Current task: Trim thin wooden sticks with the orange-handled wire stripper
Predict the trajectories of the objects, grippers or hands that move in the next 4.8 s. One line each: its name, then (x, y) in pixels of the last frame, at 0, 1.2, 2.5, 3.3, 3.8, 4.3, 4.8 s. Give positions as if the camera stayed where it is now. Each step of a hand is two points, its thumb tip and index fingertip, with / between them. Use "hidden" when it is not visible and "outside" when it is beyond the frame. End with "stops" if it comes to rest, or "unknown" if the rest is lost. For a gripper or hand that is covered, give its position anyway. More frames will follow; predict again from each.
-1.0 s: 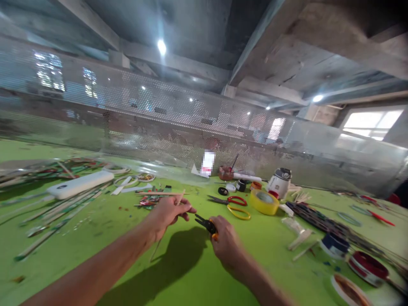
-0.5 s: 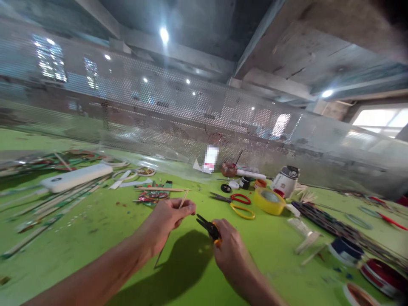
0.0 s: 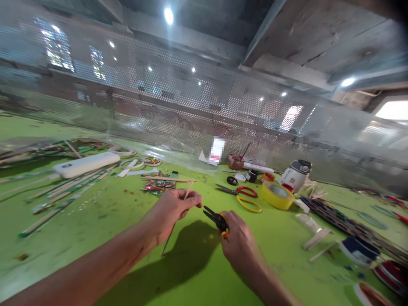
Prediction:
orange-handled wire stripper: (220, 223) (222, 223) (222, 227) (224, 228) (225, 228) (226, 227) (252, 234)
thin wooden stick: (177, 217) (182, 217) (182, 220) (186, 218) (187, 214) (179, 211) (170, 208)
left hand: (205, 198)/(201, 204) (211, 203)/(204, 209) (209, 205)/(203, 209) (208, 204)/(205, 212) (207, 208)/(205, 211) unknown
right hand: (227, 236)/(219, 221) (229, 233)/(223, 222) (221, 232)/(220, 237) (218, 230)/(222, 241) (218, 230)/(220, 241) (219, 229)/(221, 239) (263, 244)/(256, 246)

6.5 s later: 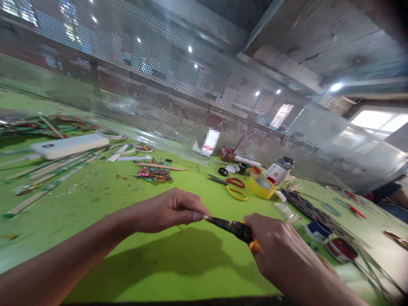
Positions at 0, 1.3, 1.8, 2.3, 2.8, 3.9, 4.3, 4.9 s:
orange-handled wire stripper: (240, 230) (240, 232) (239, 231) (237, 230) (233, 233) (237, 243) stops
left hand: (203, 220)/(209, 227) (204, 221)/(208, 227) (204, 220)/(206, 227) (205, 218)/(206, 225) (204, 217)/(198, 227) (204, 225)/(201, 235) (206, 228)/(202, 238) (196, 223)/(199, 237)
right hand: (262, 241)/(250, 242) (261, 241)/(250, 243) (260, 237)/(249, 241) (257, 238)/(247, 241) (245, 239)/(243, 247) (237, 248)/(242, 258) (241, 253)/(246, 262) (248, 251)/(247, 259)

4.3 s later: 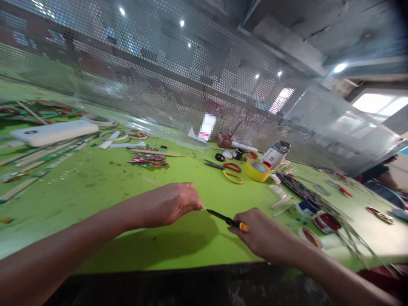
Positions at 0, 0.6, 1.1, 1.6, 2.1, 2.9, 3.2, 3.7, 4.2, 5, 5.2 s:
orange-handled wire stripper: (232, 222) (232, 220) (231, 227) (236, 225) (232, 230) (231, 233) (232, 234) (232, 228) (239, 241) (236, 238) (237, 243)
left hand: (201, 208)/(197, 216) (191, 204)/(194, 216) (191, 204)/(199, 216) (200, 210)/(197, 218) (199, 211)/(199, 219) (199, 213)/(198, 223) (199, 213)/(199, 223) (195, 215)/(199, 223) (198, 219)/(205, 228) (198, 219)/(198, 229) (195, 216)/(195, 230)
right hand: (235, 228)/(239, 236) (241, 227)/(240, 233) (232, 239)/(246, 249) (249, 231)/(246, 235) (232, 243)/(248, 257) (231, 246)/(246, 260) (233, 246)/(247, 260) (237, 235)/(242, 242) (236, 260)/(258, 279) (236, 251)/(254, 264) (234, 258)/(255, 281)

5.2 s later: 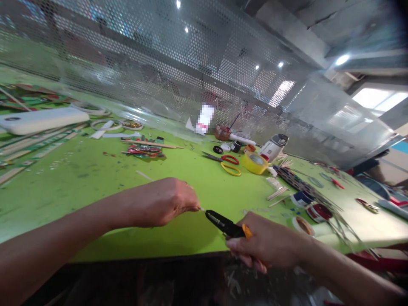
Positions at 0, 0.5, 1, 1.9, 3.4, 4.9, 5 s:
orange-handled wire stripper: (233, 231) (232, 224) (230, 227) (230, 221) (228, 221) (232, 231) (233, 228)
left hand: (192, 207)/(192, 220) (198, 208)/(199, 216) (194, 203)/(191, 215) (195, 201)/(194, 210) (193, 203)/(194, 212) stops
right hand: (230, 246)/(250, 266) (231, 232)/(243, 240) (224, 237)/(245, 259) (225, 232)/(244, 252) (226, 231)/(243, 241) (225, 248)/(237, 266) (225, 244)/(238, 263)

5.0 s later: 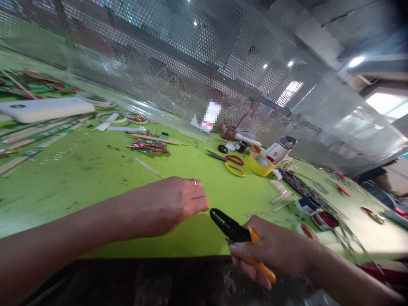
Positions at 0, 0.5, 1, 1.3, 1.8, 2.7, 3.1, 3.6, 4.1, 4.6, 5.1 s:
orange-handled wire stripper: (240, 234) (237, 226) (240, 237) (241, 231) (239, 226) (240, 227) (243, 241) (242, 233) (242, 247) (239, 230) (237, 231)
thin wooden stick: (170, 184) (171, 184) (173, 181) (175, 185) (169, 187) (172, 188) (170, 184) (173, 191) (173, 188) (171, 196) (170, 184)
left hand: (192, 204)/(202, 216) (197, 203)/(193, 215) (189, 203)/(200, 216) (200, 206)/(205, 215) (195, 208)/(196, 219) (203, 208)/(201, 216) (189, 207)/(201, 219) (199, 210)/(197, 221) (191, 208)/(201, 225) (200, 213)/(192, 227) (188, 203)/(201, 212)
right hand: (231, 250)/(244, 271) (231, 234)/(247, 247) (231, 255)/(238, 273) (234, 241)/(250, 260) (247, 233)/(243, 234) (252, 236)/(245, 240) (236, 259)/(259, 285) (253, 240)/(248, 246) (234, 267)/(254, 293) (257, 238)/(247, 240) (231, 246)/(251, 270)

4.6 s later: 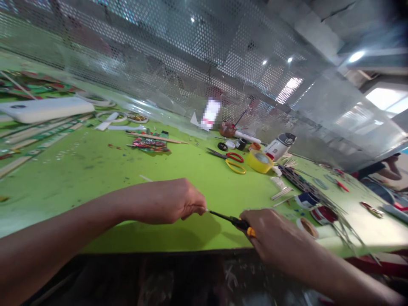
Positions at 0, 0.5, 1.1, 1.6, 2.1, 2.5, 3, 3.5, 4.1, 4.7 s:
orange-handled wire stripper: (240, 224) (238, 225) (241, 217) (239, 222) (237, 212) (237, 223) (240, 216) (238, 226) (245, 220) (249, 217)
thin wooden stick: (173, 193) (171, 181) (173, 186) (171, 180) (171, 183) (171, 186) (172, 189) (170, 183) (173, 186) (177, 195)
left hand: (201, 208)/(194, 222) (189, 199)/(202, 207) (201, 201)/(196, 212) (197, 200)/(203, 206) (198, 200)/(195, 209) unknown
right hand: (257, 232)/(247, 234) (232, 239)/(252, 261) (257, 225)/(248, 228) (233, 234)/(254, 255) (254, 218)/(244, 221) (233, 236)/(253, 255) (258, 221)/(249, 225) (232, 240)/(250, 260) (245, 225)/(248, 232) (268, 226)/(253, 224)

